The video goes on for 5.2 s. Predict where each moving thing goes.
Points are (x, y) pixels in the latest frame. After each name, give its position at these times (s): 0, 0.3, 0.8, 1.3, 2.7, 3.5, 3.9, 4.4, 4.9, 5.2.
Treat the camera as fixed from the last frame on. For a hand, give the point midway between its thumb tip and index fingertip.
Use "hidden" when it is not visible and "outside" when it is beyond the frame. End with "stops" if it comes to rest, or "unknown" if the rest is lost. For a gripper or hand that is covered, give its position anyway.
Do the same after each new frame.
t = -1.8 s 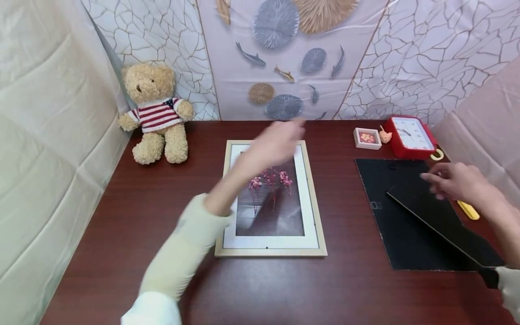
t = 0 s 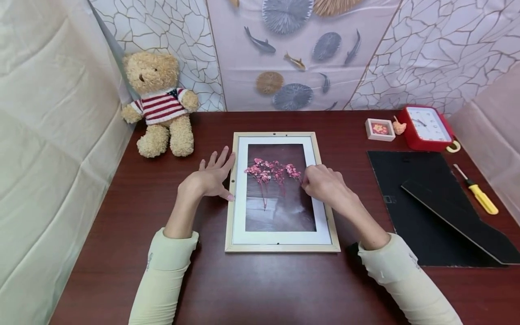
small pink dried flower sprig: (293, 172) (293, 173) (292, 173) (292, 174) (351, 131) stops
right hand: (316, 187) (313, 188) (315, 186) (313, 189) (363, 145) (360, 142) (360, 140) (304, 191) (290, 197) (297, 198)

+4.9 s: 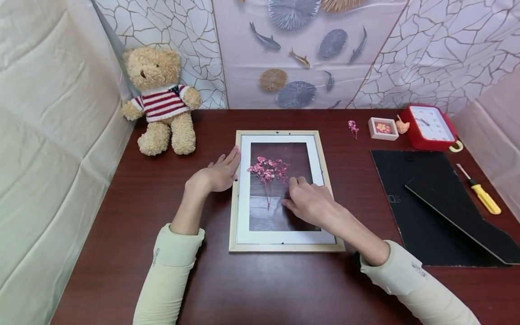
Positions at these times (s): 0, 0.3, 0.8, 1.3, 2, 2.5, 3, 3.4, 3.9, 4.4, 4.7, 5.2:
dark pink dried flower sprig: (280, 170) (281, 172) (280, 171) (280, 175) (303, 151) (327, 134) (344, 126) stops
right hand: (294, 196) (301, 198) (311, 194) (315, 193) (327, 172) (347, 157) (358, 147) (360, 143) (357, 141) (353, 139) (327, 146) (282, 191)

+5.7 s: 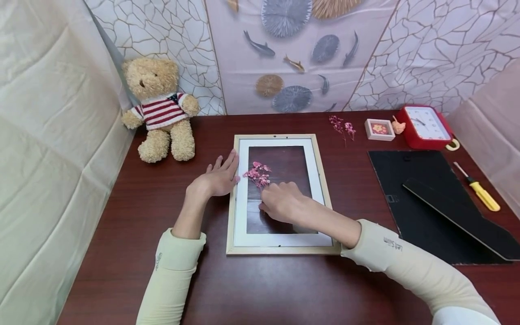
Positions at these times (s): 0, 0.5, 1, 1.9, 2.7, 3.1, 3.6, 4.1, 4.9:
long-stemmed pink dried flower sprig: (258, 176) (256, 177) (256, 183) (263, 167) (326, 123) stops
left hand: (245, 165) (245, 166) (244, 166) (245, 166) (245, 166) (245, 166) (244, 166) (243, 166) (244, 178)
right hand: (272, 207) (283, 201) (291, 201) (293, 195) (340, 149) (336, 141) (329, 138) (319, 152) (326, 172)

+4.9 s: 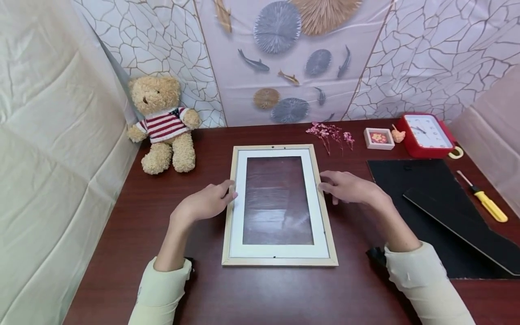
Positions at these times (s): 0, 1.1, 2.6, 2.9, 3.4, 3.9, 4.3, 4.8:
left hand: (243, 187) (238, 194) (235, 195) (234, 197) (233, 197) (230, 195) (234, 189) (240, 184)
right hand: (322, 181) (317, 182) (312, 187) (310, 188) (310, 188) (310, 190) (310, 189) (312, 185)

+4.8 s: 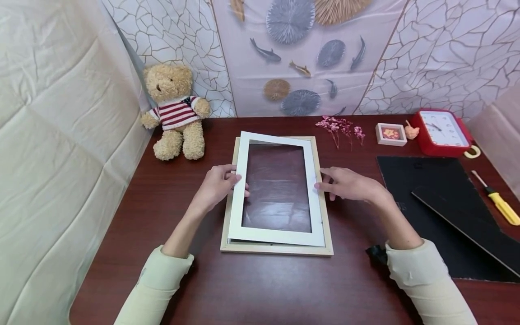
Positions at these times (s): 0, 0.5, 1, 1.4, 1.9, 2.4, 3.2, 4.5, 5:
white picture mat: (276, 185) (272, 176) (282, 178) (319, 185) (371, 199) (384, 208) (380, 206) stops
left hand: (247, 174) (240, 172) (247, 165) (279, 173) (328, 196) (341, 206) (341, 196) (234, 180) (240, 189)
right hand: (319, 179) (316, 178) (328, 167) (365, 172) (415, 187) (427, 192) (423, 195) (326, 188) (320, 190)

